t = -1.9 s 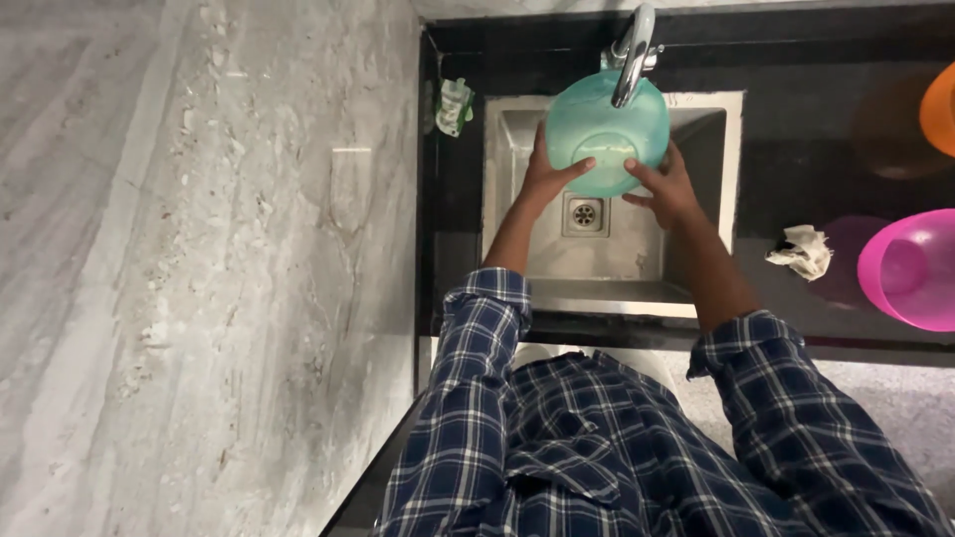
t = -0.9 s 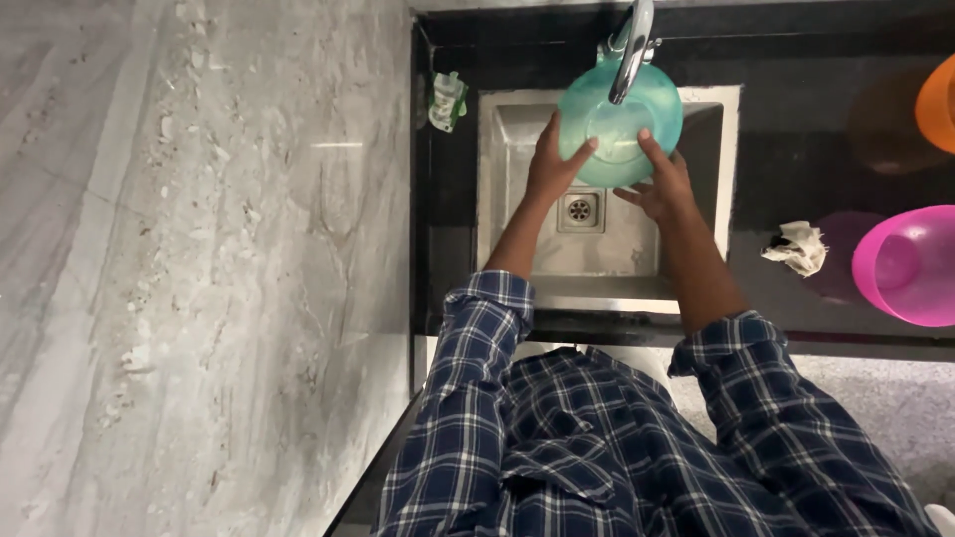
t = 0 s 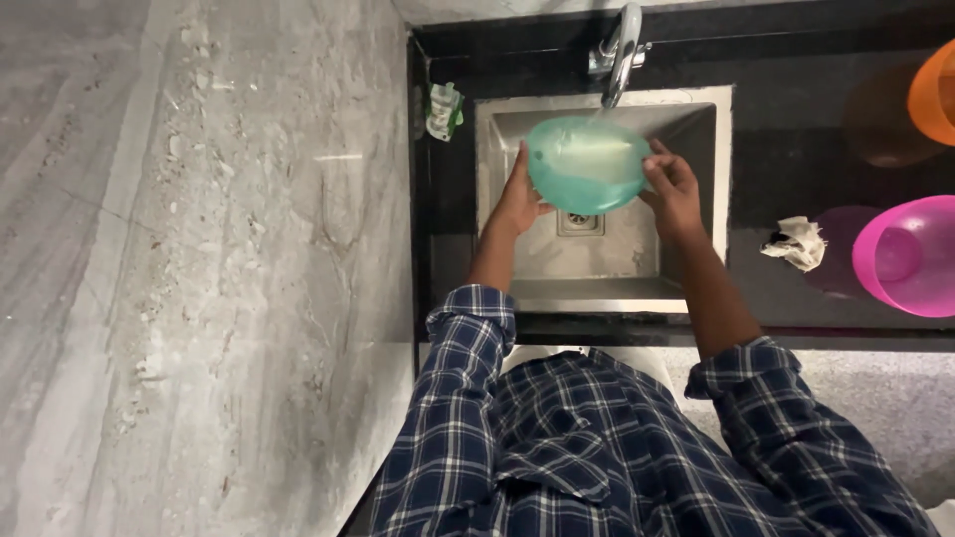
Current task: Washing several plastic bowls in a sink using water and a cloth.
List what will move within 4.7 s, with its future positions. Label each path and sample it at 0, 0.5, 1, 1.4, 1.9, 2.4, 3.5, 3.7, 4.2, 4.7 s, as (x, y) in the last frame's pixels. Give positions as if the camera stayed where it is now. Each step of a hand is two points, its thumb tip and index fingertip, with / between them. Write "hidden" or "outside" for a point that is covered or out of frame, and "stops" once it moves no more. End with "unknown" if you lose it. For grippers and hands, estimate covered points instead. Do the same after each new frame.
translucent teal plastic bowl: (588, 164) (602, 183) (612, 252) (605, 243) (650, 243) (638, 254) (638, 255) (629, 247) (606, 261) (572, 260)
left hand: (520, 146)/(546, 151) (541, 186)/(548, 142) (545, 243)/(550, 235) (536, 246)/(535, 239) (584, 260)/(569, 240) (580, 287)/(562, 255) (602, 281)/(581, 232) (590, 271)/(559, 217) (539, 245)/(536, 213) (576, 317)/(567, 312)
right hand: (650, 166)/(652, 160) (653, 203)/(667, 163) (681, 252)/(676, 238) (685, 246)/(674, 233) (735, 247)/(718, 222) (716, 247)/(698, 224) (671, 275)/(652, 278) (640, 281)/(621, 287) (657, 292)/(653, 268) (616, 228)/(615, 210)

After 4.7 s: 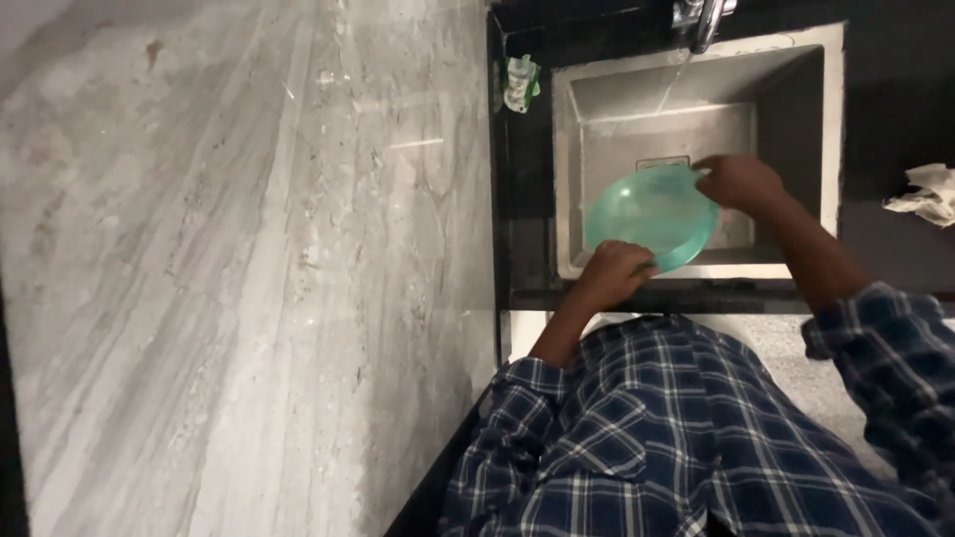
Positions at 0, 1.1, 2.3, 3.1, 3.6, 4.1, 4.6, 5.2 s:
translucent teal plastic bowl: (651, 218) (645, 204) (711, 196) (716, 193) (700, 208) stops
left hand: (658, 272)/(647, 268) (645, 255)/(643, 245) (660, 214)/(641, 171) (658, 215)/(629, 181) (652, 222)/(631, 186) (655, 227)/(629, 187) (671, 240)/(627, 202) (667, 246)/(629, 203)
right hand: (697, 184)/(695, 167) (570, 98)/(570, 69) (692, 280)/(671, 231) (705, 285)/(677, 240) (692, 284)/(671, 246) (673, 281)/(658, 245) (672, 291)/(662, 251) (681, 282)/(663, 258)

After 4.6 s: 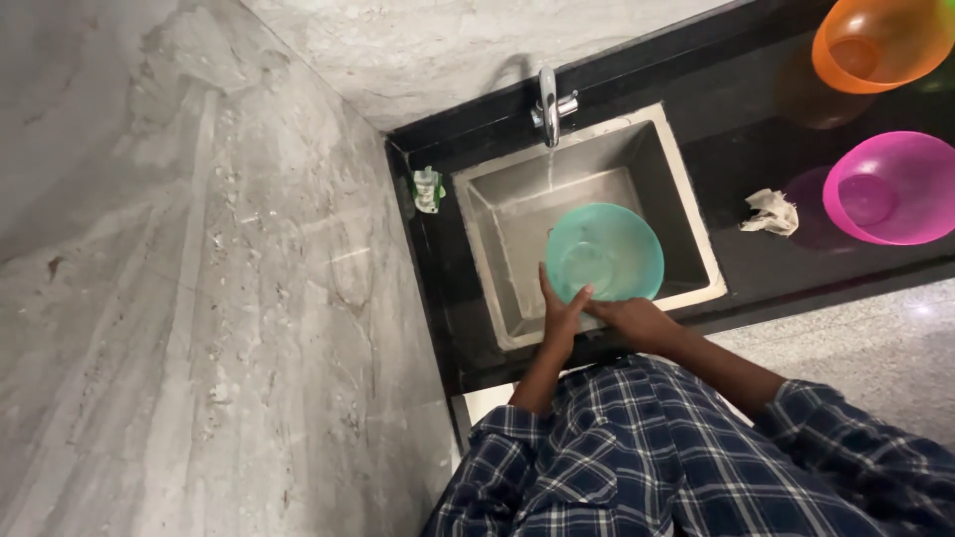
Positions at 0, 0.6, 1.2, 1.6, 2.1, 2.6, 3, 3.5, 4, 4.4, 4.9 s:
translucent teal plastic bowl: (604, 257) (603, 256) (603, 255) (607, 246) (601, 247) (587, 257) (576, 234) (562, 196) (559, 179) (550, 176) (557, 161)
left hand: (590, 288)/(546, 262) (585, 296)/(545, 264) (597, 298)/(560, 262) (571, 285)/(534, 260) (565, 278)/(548, 244) (532, 272)/(539, 260) (550, 257)/(519, 240) (554, 225)/(514, 174) (555, 202)/(516, 148) (555, 201)/(537, 136) (554, 194)/(538, 152)
right hand: (602, 335)/(583, 300) (609, 324)/(588, 305) (612, 325)/(589, 304) (621, 322)/(598, 297) (626, 314)/(597, 290) (616, 291)/(603, 275) (629, 251)/(635, 221) (578, 225)/(598, 154) (572, 204)/(596, 142) (561, 206)/(560, 127) (567, 189)/(600, 117)

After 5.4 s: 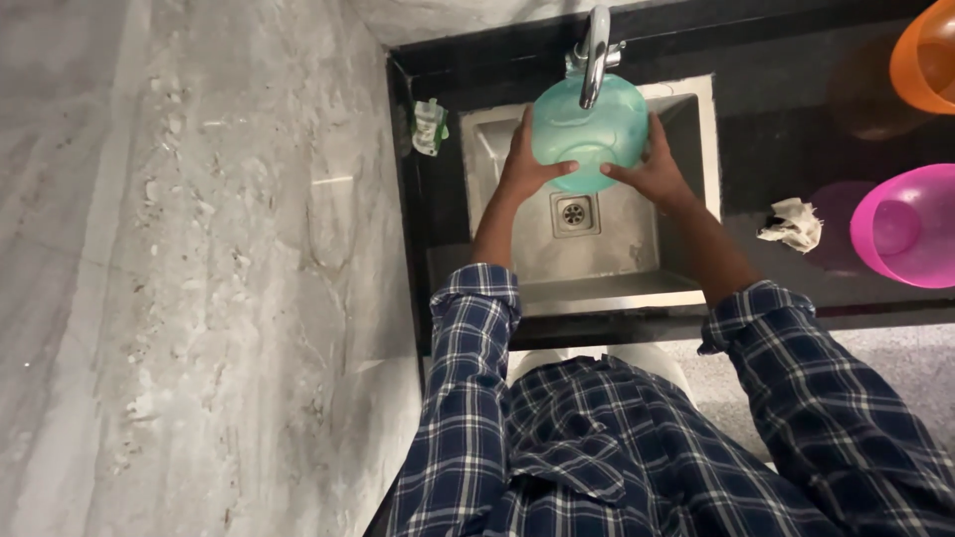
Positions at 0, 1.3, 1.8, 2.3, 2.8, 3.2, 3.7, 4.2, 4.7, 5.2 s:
translucent teal plastic bowl: (589, 131) (600, 136) (591, 149) (596, 146) (584, 194) (618, 261) (649, 223) (612, 240) (634, 229) (637, 274)
left hand: (577, 165)/(541, 101) (559, 146)/(533, 131) (527, 153)/(536, 149) (537, 181)/(531, 150) (544, 225)/(522, 188) (567, 253)/(549, 231) (601, 268)/(562, 234) (579, 288)/(550, 251) (557, 265)/(551, 247) (570, 297)/(556, 272)
right hand: (603, 169)/(650, 108) (613, 177)/(659, 149) (645, 166)/(650, 147) (649, 178)/(663, 128) (635, 228)/(646, 185) (651, 317)/(633, 273) (641, 298)/(622, 278) (680, 298)/(687, 252) (725, 238)/(708, 215) (734, 276)/(701, 254)

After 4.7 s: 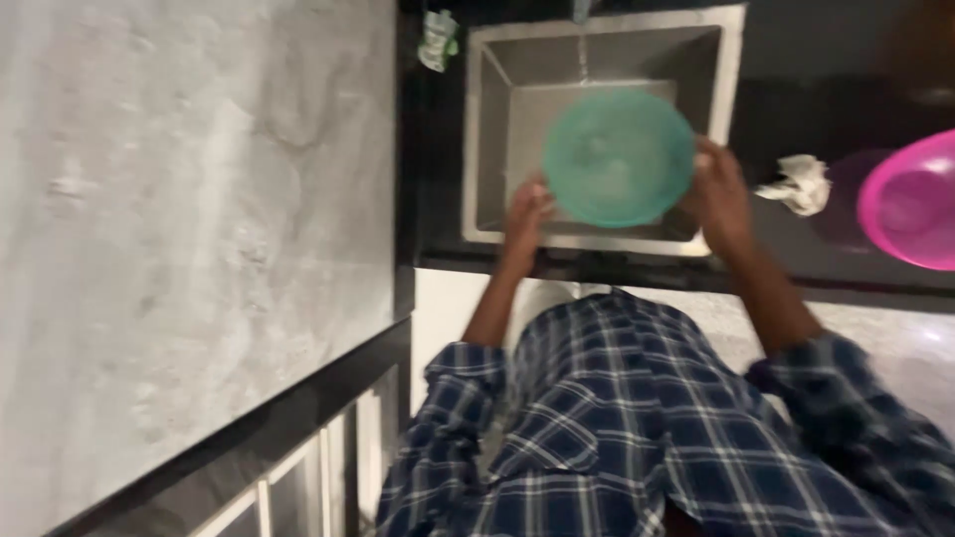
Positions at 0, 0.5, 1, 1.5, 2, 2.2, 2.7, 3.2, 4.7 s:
translucent teal plastic bowl: (619, 157) (614, 202) (638, 181) (599, 168) (591, 178) (609, 180) (607, 182) (602, 173) (605, 133)
left hand: (539, 191)/(540, 177) (545, 221)/(540, 201) (548, 208)/(561, 186) (505, 193)/(520, 167) (509, 202)/(523, 176) (521, 208)/(534, 176) (531, 205)/(533, 179) (535, 174)/(536, 160) (523, 147)/(528, 131)
right hand: (704, 165)/(695, 146) (706, 204)/(682, 186) (733, 195)/(718, 171) (690, 195)/(682, 167) (674, 198)/(669, 174) (684, 198)/(678, 173) (683, 194)/(672, 176) (666, 186)/(667, 172) (688, 142)/(685, 159)

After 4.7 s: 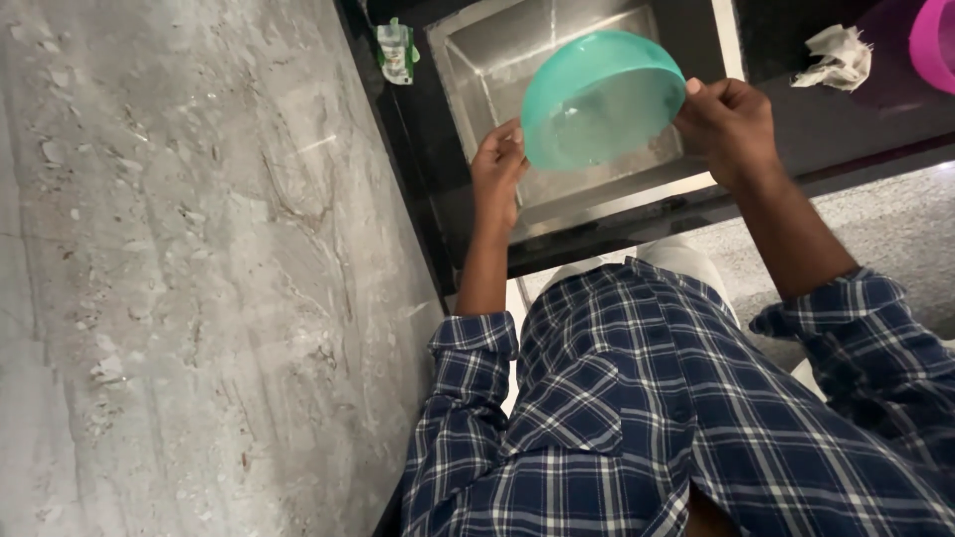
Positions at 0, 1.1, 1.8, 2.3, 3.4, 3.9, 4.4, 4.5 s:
translucent teal plastic bowl: (603, 100) (593, 129) (592, 183) (546, 175) (610, 130) (611, 156) (606, 165) (608, 166)
crumpled white cloth: (836, 58) (836, 58) (836, 58) (836, 58) (836, 58) (836, 58) (805, 77) (800, 78)
left hand: (520, 141)/(519, 122) (524, 167)/(511, 146) (528, 198)/(510, 170) (514, 203)/(508, 181) (541, 166)/(542, 141) (606, 187)/(608, 158) (595, 201)/(593, 167) (598, 195)/(593, 164)
right hand: (697, 83)/(697, 100) (684, 117)/(687, 97) outside outside (700, 121)/(673, 101) (697, 154)/(713, 124) (791, 104)/(827, 63) (788, 103)/(822, 67)

